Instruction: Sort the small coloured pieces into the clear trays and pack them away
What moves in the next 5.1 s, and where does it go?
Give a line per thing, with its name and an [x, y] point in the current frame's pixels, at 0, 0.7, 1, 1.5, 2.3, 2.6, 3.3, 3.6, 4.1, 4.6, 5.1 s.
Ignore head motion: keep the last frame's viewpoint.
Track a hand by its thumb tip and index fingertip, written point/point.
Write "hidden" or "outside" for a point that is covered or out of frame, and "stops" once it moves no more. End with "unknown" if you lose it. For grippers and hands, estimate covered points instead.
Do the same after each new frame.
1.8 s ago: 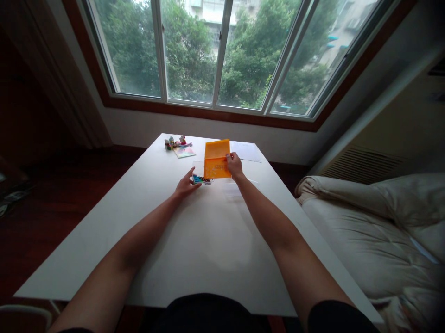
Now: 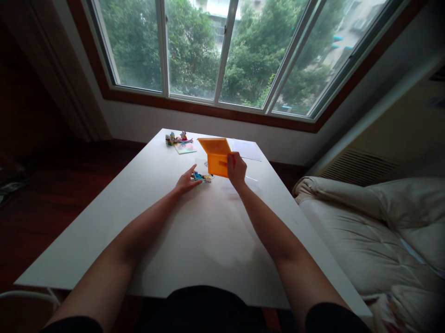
orange plastic case: [217, 157] [210, 181] [197, 184] stops
small blue patterned box: [202, 177] [182, 166] [181, 165] [200, 168] [200, 171] [199, 171] [200, 171] [195, 170] [194, 167] [194, 170] [201, 171]
small clear plastic box: hidden [236, 170] [236, 170] [233, 170] [212, 159] [202, 163] [202, 164] [217, 159] [213, 180] stops
left hand: [202, 182]/[196, 165] [185, 168]/[173, 159] [184, 166]/[172, 158] [200, 172]/[192, 155] [201, 176]/[194, 158] [201, 175]/[194, 159] [201, 176]/[194, 159] [197, 173]/[186, 156] [196, 169]/[192, 165] [197, 173]/[196, 169] [203, 172]/[201, 165]
right hand: [231, 157]/[229, 157] [221, 175]/[218, 171] [213, 178]/[208, 177] [239, 170]/[238, 168] [219, 153]/[217, 155] [206, 162]/[204, 161] [208, 162]/[204, 161] [226, 155]/[224, 155] [220, 182]/[214, 177] [217, 180]/[218, 177] [211, 177]/[209, 166]

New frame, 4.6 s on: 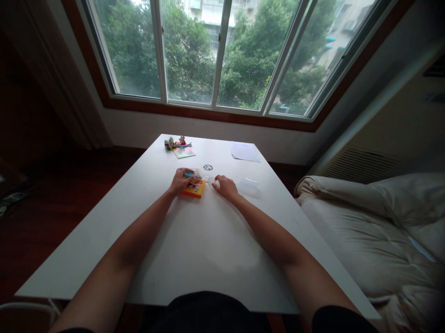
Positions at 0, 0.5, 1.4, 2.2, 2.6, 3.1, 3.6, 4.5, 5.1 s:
orange plastic case: [193, 188] [193, 188] [190, 187] [186, 181] [183, 180] [186, 183] stops
small blue patterned box: [192, 174] [198, 175] [208, 189] [210, 200] stops
clear plastic tray: hidden hidden hidden [232, 191] [204, 180] [184, 174] [181, 175] [182, 175] [186, 179]
clear plastic tray: [250, 186] [250, 186] [250, 186] [250, 186] [250, 186] [250, 186] [249, 185] [189, 177] [188, 177]
left hand: [194, 177]/[193, 173] [199, 176]/[198, 169] [201, 187]/[204, 179] [184, 175]/[187, 174] [170, 173]/[173, 170] [177, 173]/[178, 170] [173, 173]/[176, 169] [173, 173]/[178, 170] [189, 173]/[189, 170]
right hand: [214, 184]/[216, 180] [208, 181]/[205, 170] [212, 194]/[208, 187] [233, 196]/[228, 186] [206, 186]/[205, 176] [195, 174]/[188, 168] [245, 185]/[246, 180] [191, 178]/[199, 172] [196, 182]/[193, 178]

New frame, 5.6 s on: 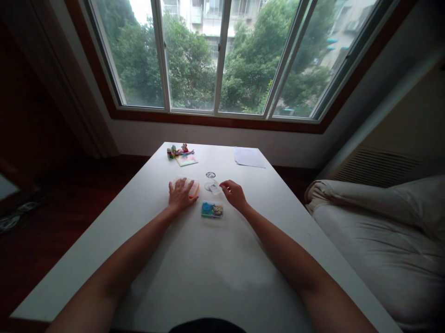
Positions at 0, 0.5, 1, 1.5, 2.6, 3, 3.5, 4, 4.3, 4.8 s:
orange plastic case: [186, 192] [180, 189] [172, 187] [166, 181] [165, 179] [164, 180] [162, 181] [160, 179] [156, 175] [156, 175]
small blue patterned box: [212, 211] [212, 211] [212, 211] [212, 211] [186, 188] [178, 185] [178, 184] stops
small clear plastic box: [213, 187] [211, 187] [198, 181] [182, 178] [179, 176] [179, 176] [179, 176] [179, 176] hidden hidden
clear plastic tray: [188, 189] [181, 185] [174, 183] [167, 178] [164, 175] [164, 176] [162, 176] [161, 174] [157, 172] [157, 172]
clear plastic tray: [188, 187] [182, 183] [174, 180] [167, 176] [165, 173] [164, 174] [163, 174] [161, 172] [157, 170] [157, 170]
left hand: [198, 197]/[195, 182] [189, 190]/[189, 177] [180, 186]/[179, 173] [174, 181]/[173, 171] [153, 174]/[149, 171] [156, 177]/[149, 172] [156, 178]/[148, 173] [156, 179]/[149, 170] [180, 184]/[182, 175] [192, 187]/[188, 176]
right hand: [223, 186]/[219, 187] [213, 190]/[216, 186] [198, 184]/[195, 180] [188, 181]/[180, 176] [191, 194]/[187, 186] [184, 192]/[181, 183] [183, 191]/[181, 182] [185, 190]/[184, 181] [199, 193]/[197, 185] [213, 192]/[211, 185]

